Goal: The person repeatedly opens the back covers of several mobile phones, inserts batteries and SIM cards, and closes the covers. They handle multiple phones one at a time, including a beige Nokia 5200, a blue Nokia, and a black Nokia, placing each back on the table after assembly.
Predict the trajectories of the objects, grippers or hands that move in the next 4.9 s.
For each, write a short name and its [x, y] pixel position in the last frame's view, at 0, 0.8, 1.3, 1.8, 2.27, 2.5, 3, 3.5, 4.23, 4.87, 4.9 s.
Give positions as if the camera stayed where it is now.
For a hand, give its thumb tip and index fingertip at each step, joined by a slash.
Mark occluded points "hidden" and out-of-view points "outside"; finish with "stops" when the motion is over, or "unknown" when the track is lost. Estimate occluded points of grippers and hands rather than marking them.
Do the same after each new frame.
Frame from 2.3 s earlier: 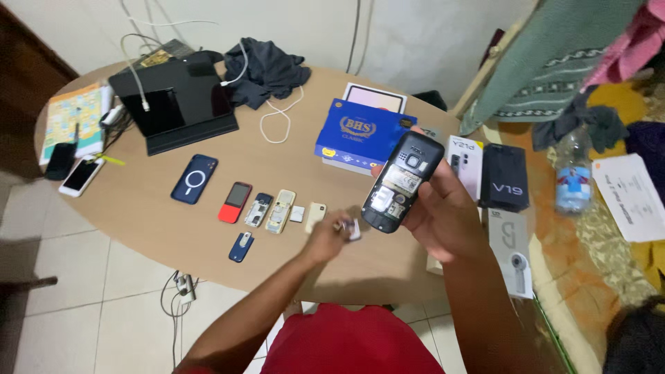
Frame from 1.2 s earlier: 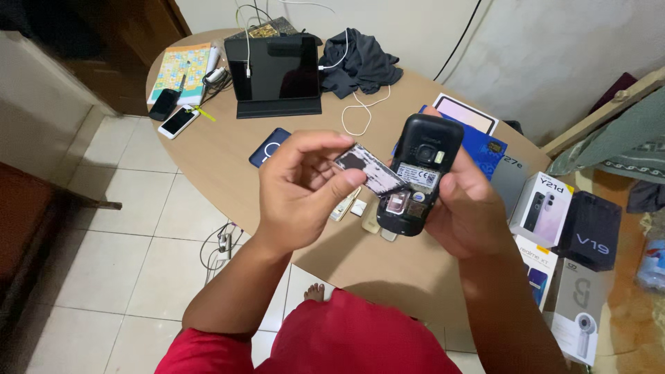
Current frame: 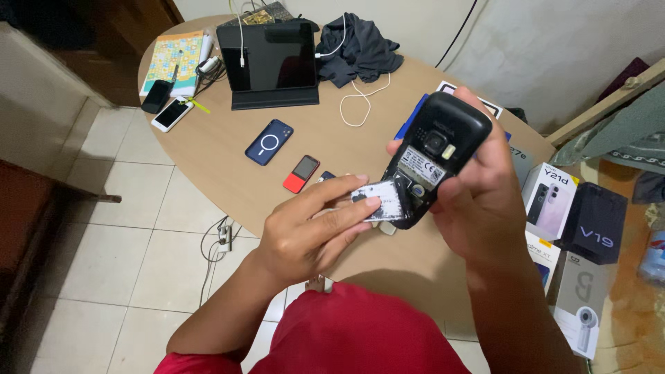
black Nokia phone: [433, 159] [416, 148] [416, 150] [408, 156] [409, 160] [401, 159] [390, 151] [393, 153] [393, 164] [403, 175] [404, 177]
worn black-and-white battery: [378, 202] [403, 191] [393, 194] [392, 188] [399, 180] [396, 179] [384, 169] [385, 171] [387, 182] [398, 189] [400, 190]
left hand: [370, 225]/[374, 198] [392, 227]/[396, 190] [382, 216]/[379, 198] [378, 216]/[375, 197] [388, 211]/[373, 167] [384, 211]/[365, 138] [376, 194]/[365, 137] [369, 182]/[368, 137] [384, 199]/[372, 148] [321, 171]/[321, 159] [318, 173]/[317, 161]
right hand: [455, 182]/[456, 97] [456, 136]/[424, 86] [447, 151]/[434, 85] [436, 157]/[422, 92] [440, 159]/[418, 98] [432, 157]/[411, 106] [389, 188]/[395, 107] [388, 189]/[399, 110] [391, 174]/[396, 125] [406, 201]/[405, 145] [409, 202]/[408, 147]

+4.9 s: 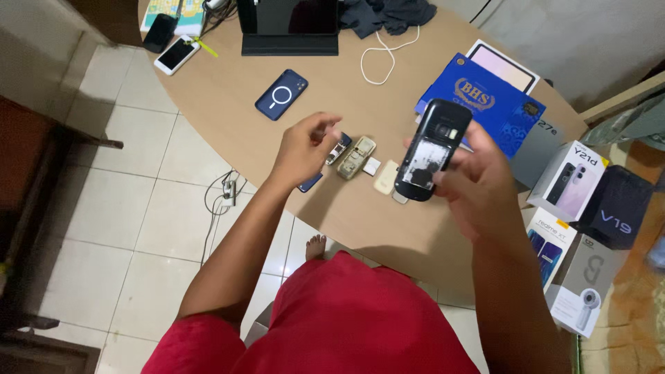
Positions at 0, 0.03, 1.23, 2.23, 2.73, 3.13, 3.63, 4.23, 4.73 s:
black Nokia phone: [432, 150] [434, 152] [501, 174] [589, 195] [505, 160] [489, 147] [492, 145] [479, 112] [444, 96]
worn black-and-white battery: [425, 165] [427, 166] [471, 185] [508, 190] [462, 147] hidden hidden hidden hidden
silver phone back cover: [400, 197] [400, 197] [410, 190] [467, 196] [462, 189] [446, 170] [452, 167] [449, 135] [437, 120]
left hand: [336, 138]/[337, 124] [333, 140]/[332, 126] [401, 209]/[398, 207] [422, 207]/[415, 164] [439, 207]/[440, 154] [439, 191]/[434, 148] [450, 198]/[445, 149] [429, 161]/[412, 101] [408, 128]/[412, 101]
right hand: [434, 179]/[438, 116] [437, 180]/[441, 118] [496, 187]/[506, 144] [552, 209]/[568, 117] [481, 185]/[525, 80] [453, 175]/[505, 70] [453, 175]/[511, 71] [472, 134]/[518, 35] [430, 117]/[483, 22]

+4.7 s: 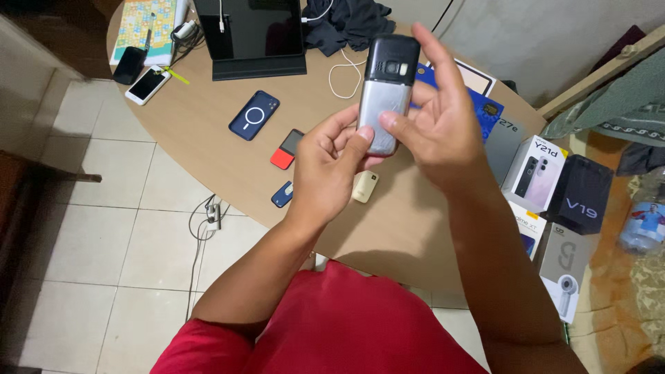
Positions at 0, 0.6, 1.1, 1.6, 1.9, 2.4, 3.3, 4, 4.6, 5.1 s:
black Nokia phone: [387, 96] [380, 109] [489, 124] [431, 194] [423, 200] [412, 210] stops
silver phone back cover: [382, 117] [371, 134] hidden hidden hidden hidden hidden hidden hidden hidden
beige Nokia 5200 phone: [336, 163] [336, 163] [336, 163] [336, 163] [336, 163] [336, 163] [337, 169] [379, 133] [377, 136] [365, 135]
left hand: [367, 129]/[371, 104] [371, 151]/[362, 122] [433, 186]/[428, 142] [414, 205]/[418, 187] [405, 213]/[405, 200] [390, 200]/[392, 186] [337, 185]/[326, 167] [374, 201]/[384, 129] [381, 207]/[373, 127] [375, 192]/[368, 129]
right hand: [384, 117]/[422, 28] [382, 141]/[409, 80] [442, 145]/[434, 123] [413, 203]/[420, 189] [409, 209]/[415, 198] [411, 222]/[425, 210] [374, 220]/[375, 209] [390, 134]/[407, 125] [395, 141]/[408, 132] [390, 151]/[407, 147]

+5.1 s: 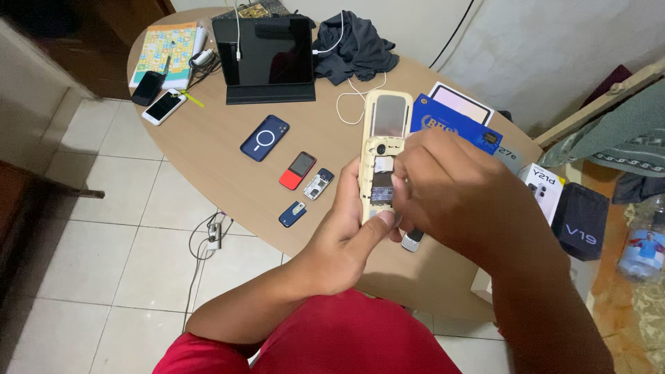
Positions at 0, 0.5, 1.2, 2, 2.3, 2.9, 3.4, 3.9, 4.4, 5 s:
beige Nokia 5200 phone: [383, 161] [386, 150] [387, 160] [362, 168] [358, 157] [366, 158] [379, 164] [379, 155] [394, 132] [410, 141]
white SIM card: [383, 164] [379, 159] [373, 176] [347, 189] [352, 174] [359, 172] hidden hidden hidden hidden
left hand: [388, 213]/[382, 156] [384, 219]/[381, 150] [373, 239]/[375, 155] [354, 247]/[361, 161] [359, 239]/[356, 157] [364, 242]/[361, 157] [372, 243]/[379, 161] [371, 234]/[375, 151] [381, 217]/[385, 131] [396, 226]/[402, 140]
right hand: [402, 176]/[418, 173] [401, 178]/[407, 160] [393, 226]/[401, 204] [380, 266]/[387, 235] [387, 213]/[383, 201] [381, 220]/[373, 198] [407, 204]/[381, 177] [405, 187]/[388, 160] [420, 176]/[472, 75] [432, 185]/[488, 89]

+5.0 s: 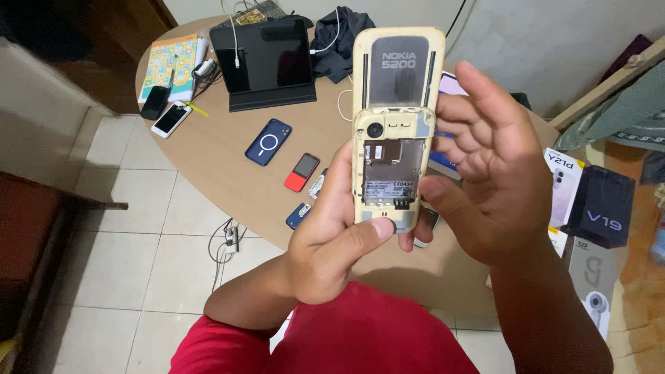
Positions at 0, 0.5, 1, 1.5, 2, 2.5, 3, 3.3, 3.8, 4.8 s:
beige Nokia 5200 phone: [395, 130] [403, 138] [398, 151] [403, 160] [400, 160] [414, 124] [505, 121] [510, 136] [498, 134] [437, 149]
white phone battery: hidden hidden hidden hidden hidden hidden hidden hidden [360, 179] [432, 174]
left hand: [384, 218]/[388, 130] [389, 231]/[396, 141] [377, 263]/[390, 160] [370, 272]/[393, 165] [368, 274]/[391, 166] [398, 200]/[372, 99] [392, 161]/[395, 146] [369, 202]/[372, 190] [360, 176]/[358, 167] [432, 170]/[428, 142]
right hand: [420, 174]/[469, 69] [430, 181]/[454, 90] [430, 197]/[439, 89] [440, 220]/[453, 101] [429, 215]/[448, 92] [444, 160]/[415, 107] [539, 149]/[500, 112] [546, 164]/[505, 114] [529, 160]/[495, 105] [476, 179]/[434, 122]

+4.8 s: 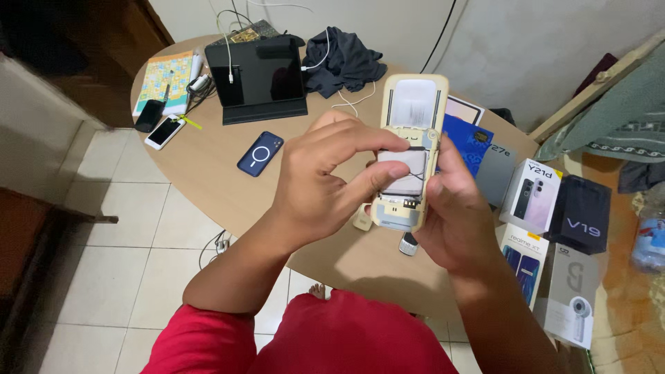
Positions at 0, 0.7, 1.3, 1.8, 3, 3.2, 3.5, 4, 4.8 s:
beige Nokia 5200 phone: [409, 153] [416, 159] [416, 164] [410, 165] [433, 163] [452, 162] [469, 174] [477, 181] [424, 173]
white phone battery: [402, 172] [410, 186] [410, 187] [403, 190] [428, 185] [449, 183] [464, 193] [469, 200] [415, 197]
beige phone back cover: [362, 217] [362, 217] [362, 217] [362, 217] [362, 217] [362, 217] [372, 210] [363, 213] [360, 187]
left hand: [402, 169]/[398, 144] [412, 182]/[410, 156] [408, 184]/[409, 160] [396, 181]/[408, 166] [388, 192]/[396, 144] [371, 157]/[373, 140] [375, 217]/[366, 197] [367, 224]/[369, 213] [363, 227]/[342, 154]
right hand: [441, 178]/[408, 129] [450, 169]/[423, 124] [446, 171]/[420, 127] [441, 169]/[410, 124] [467, 172]/[430, 132] [491, 168]/[443, 146] [510, 180]/[456, 166] [515, 191]/[465, 168] [456, 182]/[415, 144]

